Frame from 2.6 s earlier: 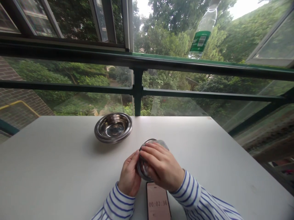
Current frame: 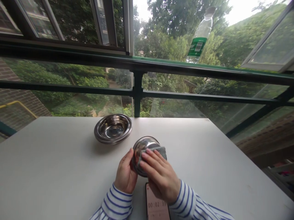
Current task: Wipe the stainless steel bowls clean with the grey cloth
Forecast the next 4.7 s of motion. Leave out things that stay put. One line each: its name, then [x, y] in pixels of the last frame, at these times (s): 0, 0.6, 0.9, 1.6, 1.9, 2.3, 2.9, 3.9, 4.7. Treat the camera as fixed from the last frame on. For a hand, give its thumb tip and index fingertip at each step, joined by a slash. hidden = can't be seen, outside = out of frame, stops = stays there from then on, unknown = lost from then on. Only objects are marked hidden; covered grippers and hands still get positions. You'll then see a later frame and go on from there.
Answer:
grey cloth: [156, 154] [148, 146] [154, 148] [154, 146] [152, 157] [154, 149] [162, 154] [166, 149] [172, 159]
left hand: [135, 149]/[140, 148] [140, 152]/[144, 148] [141, 152]/[145, 148] [141, 152]/[144, 149] [135, 148]/[139, 148] [139, 150]/[143, 150] [130, 149]/[134, 145] [136, 148]/[140, 148] [155, 168]/[158, 164]
right hand: [151, 175]/[142, 160] [150, 159]/[143, 147] [147, 160]/[140, 147] [146, 164]/[139, 153] [146, 183]/[137, 178] [144, 171]/[136, 162] [163, 146]/[157, 139] [166, 140]/[161, 135] [175, 147]/[169, 141]

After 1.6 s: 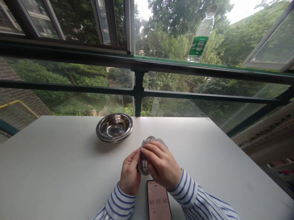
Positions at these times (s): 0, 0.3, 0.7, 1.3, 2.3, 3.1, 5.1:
grey cloth: [155, 145] [153, 155] [155, 148] [163, 153] [166, 147] [172, 158] [146, 179]
left hand: [142, 150]/[145, 148] [136, 147]/[140, 146] [140, 149]/[144, 148] [131, 147]/[135, 144] [137, 146]/[141, 147] [156, 167]/[159, 162] [137, 154]/[143, 154]
right hand: [148, 162]/[140, 151] [147, 181]/[139, 176] [145, 169]/[138, 160] [164, 145]/[158, 138] [167, 139]/[162, 134] [176, 145]/[170, 139] [156, 181]/[152, 151]

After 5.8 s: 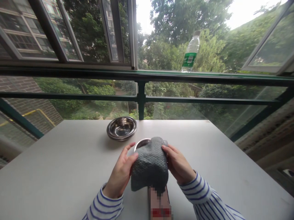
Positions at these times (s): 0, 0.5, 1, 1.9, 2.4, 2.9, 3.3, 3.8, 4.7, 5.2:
grey cloth: [150, 166] [151, 161] [162, 142] [144, 154] [146, 157] [147, 157] [146, 155] [146, 156] [148, 157] [152, 158]
left hand: [138, 153]/[136, 143] [141, 156]/[146, 155] [133, 146]/[133, 152] [137, 153]/[142, 153] [137, 155]/[138, 153] [137, 155]/[137, 151] [139, 155]/[138, 149] stops
right hand: [162, 146]/[158, 145] [160, 159]/[158, 156] [168, 143]/[164, 141] [141, 167]/[136, 155] [141, 169]/[135, 162] [143, 170]/[135, 162] [142, 169]/[134, 158] [142, 172]/[135, 160] [143, 176]/[137, 163] [149, 175]/[141, 170]

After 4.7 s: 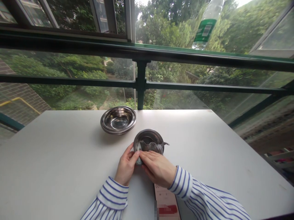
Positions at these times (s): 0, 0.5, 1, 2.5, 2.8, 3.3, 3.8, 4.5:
small stainless steel bowl: [149, 144] [150, 146] [149, 147] [149, 148] stops
grey cloth: [149, 149] [153, 150] [150, 143] [154, 141] [150, 150] [149, 150] [160, 147] [156, 151]
right hand: [144, 168]/[137, 156] [150, 167]/[142, 162] [146, 154]/[143, 154] [151, 156]/[150, 155] [150, 160]/[148, 163] [149, 159]/[147, 164] [159, 165]/[155, 167] [153, 171]/[142, 160]

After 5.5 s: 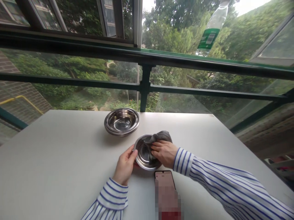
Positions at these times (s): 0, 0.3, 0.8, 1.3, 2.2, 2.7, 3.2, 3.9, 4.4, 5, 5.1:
grey cloth: [158, 139] [146, 139] [139, 151] [139, 151] [153, 153] [149, 153] [151, 154] [153, 138] [139, 140] [144, 146] [145, 147]
left hand: [139, 151]/[138, 143] [138, 151]/[138, 143] [132, 144]/[141, 145] [132, 145]/[141, 145] [137, 149]/[137, 143] stops
right hand: [154, 158]/[151, 156] [140, 151]/[139, 152] [138, 158]/[132, 153] [140, 162]/[134, 163] [147, 170]/[137, 163] [143, 165]/[137, 157] [146, 169]/[139, 161] [155, 141]/[149, 137] [139, 147]/[134, 145] [146, 157]/[142, 157] [147, 157]/[143, 158]

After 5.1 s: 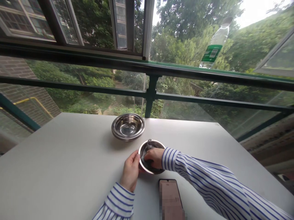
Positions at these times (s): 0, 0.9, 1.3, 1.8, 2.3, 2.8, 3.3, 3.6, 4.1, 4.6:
small stainless steel bowl: [153, 157] [152, 152] [150, 154] [153, 157] [155, 158] [153, 156] [153, 154] [149, 153] [149, 144] [151, 138]
grey cloth: [148, 153] [139, 155] [148, 162] [152, 140] [157, 162] [150, 153] [141, 156] [150, 164] [172, 155] [154, 163]
left hand: [142, 154]/[142, 149] [135, 151]/[140, 148] [138, 152]/[138, 149] [141, 154]/[141, 150] [144, 155]/[144, 151] [142, 155]/[142, 150] [139, 152]/[141, 149] [139, 151]/[138, 148] [139, 145]/[138, 140] [143, 137]/[141, 133]
right hand: [150, 164]/[146, 164] [139, 156]/[134, 149] [147, 174]/[140, 169] [151, 149]/[145, 146] [159, 164]/[156, 163] [149, 160]/[145, 159] [143, 154]/[137, 152] [152, 166]/[144, 167] [176, 156]/[166, 155] [154, 169]/[151, 167]

